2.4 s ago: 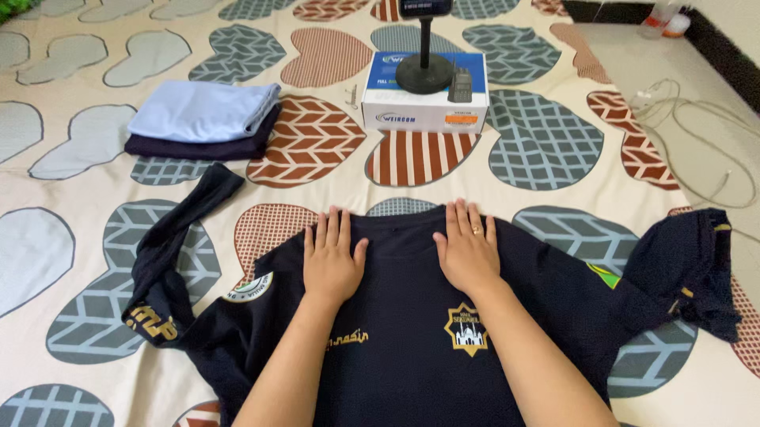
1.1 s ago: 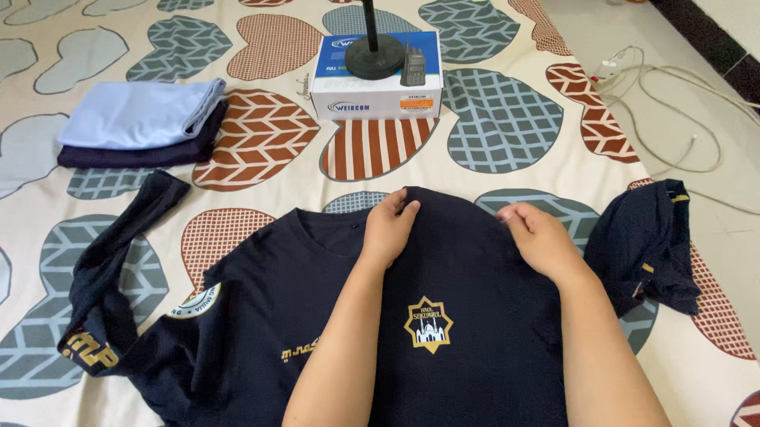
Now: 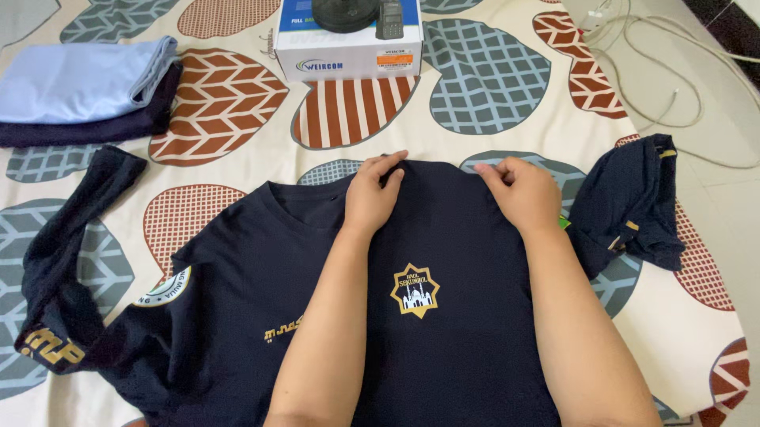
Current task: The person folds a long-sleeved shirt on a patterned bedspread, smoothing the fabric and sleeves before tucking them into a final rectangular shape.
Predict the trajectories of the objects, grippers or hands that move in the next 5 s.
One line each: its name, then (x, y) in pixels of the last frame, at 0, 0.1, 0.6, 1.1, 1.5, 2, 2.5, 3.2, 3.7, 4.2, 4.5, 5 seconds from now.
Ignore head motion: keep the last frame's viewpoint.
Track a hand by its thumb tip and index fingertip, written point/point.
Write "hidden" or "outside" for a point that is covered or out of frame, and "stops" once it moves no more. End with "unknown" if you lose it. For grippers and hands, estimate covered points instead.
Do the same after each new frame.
dark navy long-sleeved shirt: (374, 308) (374, 310) (388, 312) (377, 318) (377, 318) (358, 334) (349, 329) (362, 321) (370, 355) outside outside outside
left hand: (399, 173)/(403, 154) (391, 171)/(397, 150) (410, 176)/(394, 145) (414, 187)/(408, 156) (389, 166)/(378, 130) (190, 248)/(182, 251) (131, 237)/(123, 230) (240, 219)/(215, 203) (189, 239)/(181, 223) outside (166, 345)/(208, 327) outside
right hand: (478, 171)/(496, 180) (480, 169)/(500, 182) (484, 165)/(501, 181) (418, 202)/(428, 164) (465, 198)/(485, 157) (261, 194)/(266, 175) (260, 190)/(263, 168) (383, 164)/(391, 137) (470, 188)/(479, 173) outside (506, 239)/(491, 230) outside

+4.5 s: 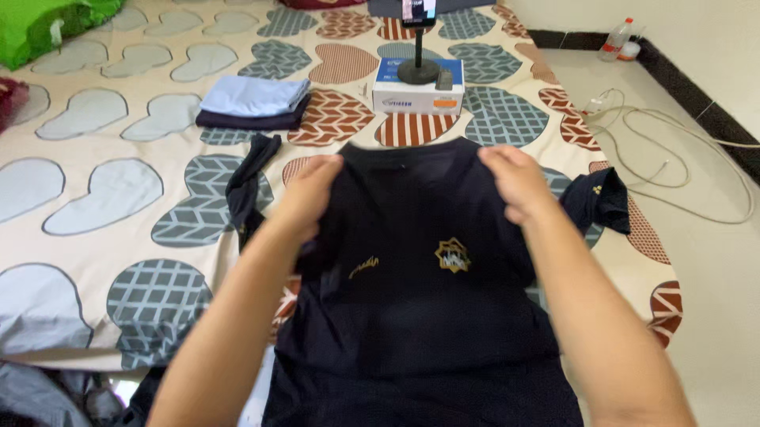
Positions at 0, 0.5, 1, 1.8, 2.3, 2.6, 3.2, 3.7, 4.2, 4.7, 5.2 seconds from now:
dark navy long-sleeved shirt: (412, 285) (408, 326) (424, 330) (245, 242) (306, 232) (325, 226) (317, 224) (321, 222) (319, 222) (306, 230) (309, 230)
left hand: (337, 159)/(348, 164) (395, 218)/(400, 225) (441, 238)/(444, 205) outside (192, 86)/(170, 76) (299, 145)/(284, 140) (286, 163)/(274, 159) (285, 163)/(273, 159) (284, 158)/(272, 158) (256, 157)/(242, 160) (266, 158)/(254, 160)
right hand: (484, 152)/(479, 155) (405, 218)/(407, 207) (455, 251)/(440, 222) (502, 232)/(504, 209) (564, 200)/(560, 189) (536, 151)/(542, 150) (552, 182)/(569, 189) (577, 163)/(571, 182) (590, 141)/(561, 139) (609, 154)/(598, 171) (586, 155)/(584, 167)

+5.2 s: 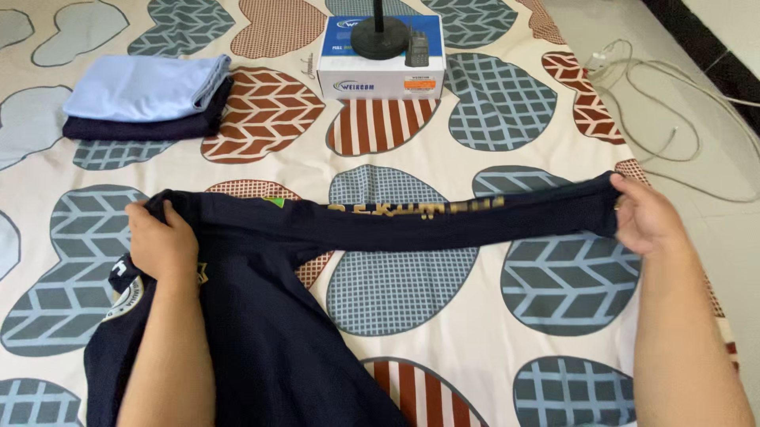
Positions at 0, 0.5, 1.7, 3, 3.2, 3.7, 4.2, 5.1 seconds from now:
dark navy long-sleeved shirt: (243, 302) (214, 341) (234, 273) (280, 268) (279, 266) (254, 267) (238, 263) (220, 263)
left hand: (169, 205)/(150, 211) outside (465, 175)/(458, 159) (644, 124)/(633, 116) (625, 123)/(624, 112) (590, 153)/(582, 149) (370, 185)/(364, 176) (329, 177)/(322, 173)
right hand: (607, 179)/(602, 192) outside/(745, 207) (592, 197)/(613, 177) (636, 181)/(632, 179) (645, 178)/(637, 172) (608, 199)/(625, 187) (487, 182)/(485, 172) (467, 175)/(476, 170)

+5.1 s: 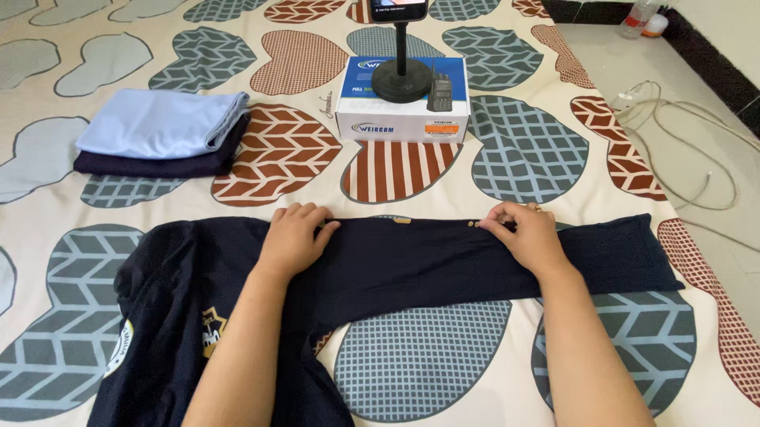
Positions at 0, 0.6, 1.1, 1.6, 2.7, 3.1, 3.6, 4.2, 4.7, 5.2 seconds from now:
dark navy long-sleeved shirt: (214, 320) (276, 331) (273, 331) (246, 326) (244, 325) (244, 326) (241, 322) (242, 324) (238, 326) (242, 321)
left hand: (335, 225)/(328, 220) (309, 217)/(303, 210) (307, 218)/(301, 212) (487, 285)/(492, 259) (593, 319)/(597, 275) (641, 337)/(638, 293) (641, 344)/(647, 305) (640, 344)/(648, 307) (627, 333)/(641, 314) (628, 334)/(646, 320)
right hand: (484, 226)/(493, 221) (544, 236)/(551, 232) (568, 250)/(566, 236) (556, 231)/(560, 221) (577, 235)/(582, 223) (577, 223)/(583, 215) (624, 225)/(649, 234) (626, 231)/(653, 215) (649, 232)/(663, 239) (629, 233)/(647, 233)

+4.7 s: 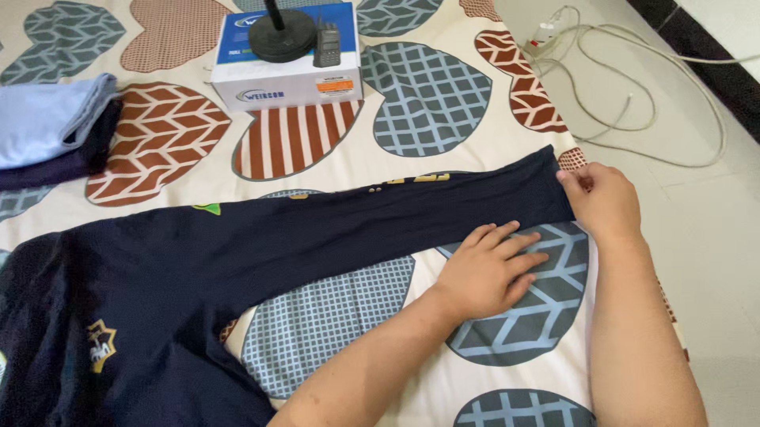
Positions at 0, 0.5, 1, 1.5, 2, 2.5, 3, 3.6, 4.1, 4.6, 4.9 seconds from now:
dark navy long-sleeved shirt: (148, 332) (158, 325) (165, 328) (164, 327) (155, 331) (147, 331) (152, 333) stops
left hand: (530, 280)/(542, 259) (532, 281)/(548, 264) (536, 282)/(550, 265) (497, 244)/(496, 228) (497, 249)/(495, 240) (409, 189)/(403, 183) (413, 183)/(412, 163) (443, 233)/(419, 181) (265, 269)/(228, 222) (239, 244)/(228, 211) (222, 207)/(209, 182)
right hand: (560, 174)/(575, 179) (544, 178)/(562, 175) (553, 171)/(562, 157) (565, 188)/(580, 167) (550, 169)/(545, 170) (558, 156)/(553, 150) (564, 143)/(573, 131) (507, 170)/(526, 140) (509, 165)/(539, 134) (276, 248)/(288, 202) (408, 178)/(432, 141)

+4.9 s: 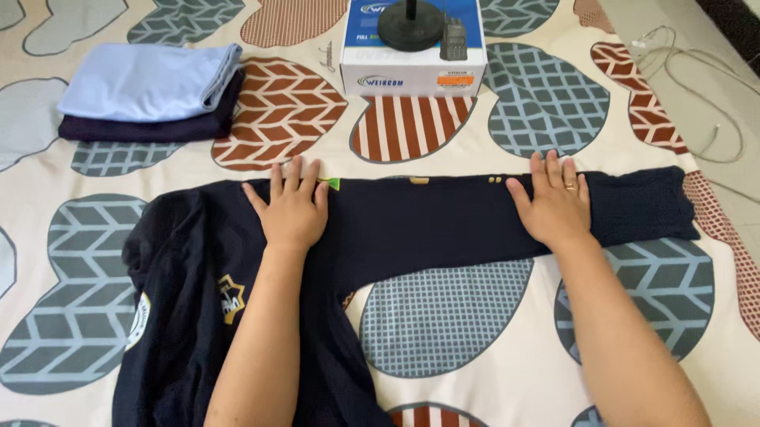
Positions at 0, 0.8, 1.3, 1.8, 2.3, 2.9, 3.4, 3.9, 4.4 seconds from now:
dark navy long-sleeved shirt: (232, 302) (239, 303) (236, 303) (267, 326) (267, 326) (267, 326) (267, 326) (280, 375) (284, 416)
left hand: (327, 189)/(317, 164) (350, 186)/(340, 185) (342, 178)/(329, 182) (389, 218)/(376, 182) (387, 223)/(379, 187) (425, 276)/(403, 214) (221, 353)/(209, 332) outside outside
right hand: (509, 184)/(535, 152) (462, 183)/(472, 183) (462, 180)/(477, 181) (401, 236)/(406, 193) (610, 186)/(632, 160) (590, 209)/(617, 181) unknown

